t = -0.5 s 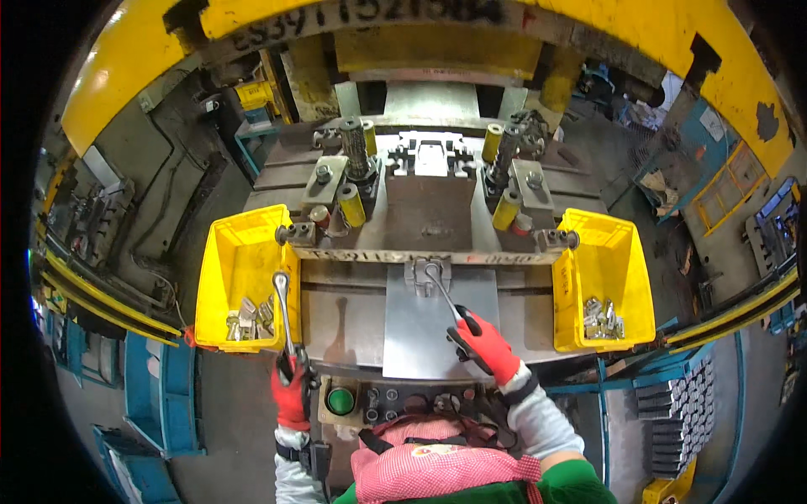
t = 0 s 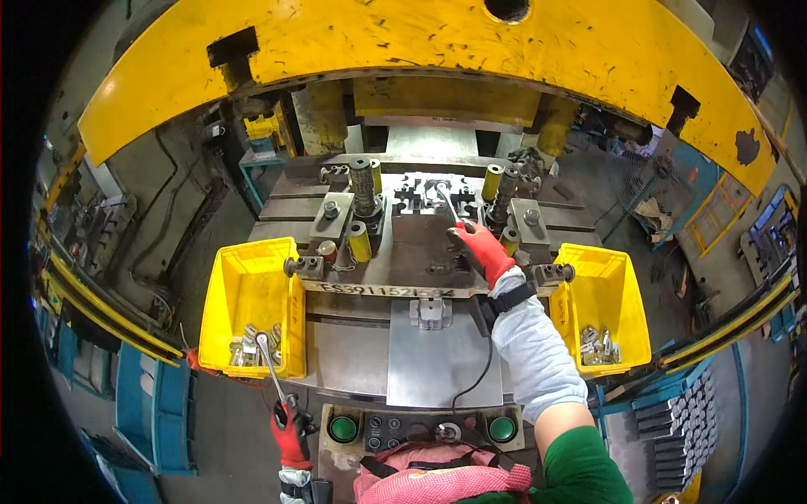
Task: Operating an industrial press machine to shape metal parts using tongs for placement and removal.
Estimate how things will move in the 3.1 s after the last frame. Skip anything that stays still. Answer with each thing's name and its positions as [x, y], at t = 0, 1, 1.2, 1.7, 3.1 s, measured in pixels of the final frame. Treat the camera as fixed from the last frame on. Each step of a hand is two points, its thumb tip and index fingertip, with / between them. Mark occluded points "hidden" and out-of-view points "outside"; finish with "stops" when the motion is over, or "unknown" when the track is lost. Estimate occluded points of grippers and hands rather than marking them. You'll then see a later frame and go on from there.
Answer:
metal pick-up tongs with black handle: [274, 375] [306, 417] [307, 415] [306, 413] [410, 199]
metal pick-up tongs with black handle: [454, 213] [522, 413] [524, 413] [524, 414] [474, 201]
left hand: [288, 408]/[287, 402] [330, 428]/[310, 424] [332, 428]/[311, 427] [337, 429]/[310, 427] [406, 231]/[398, 226]
right hand: [448, 232]/[449, 228] [504, 430]/[523, 421] [506, 431]/[526, 424] [504, 429]/[524, 424] [468, 238]/[479, 224]

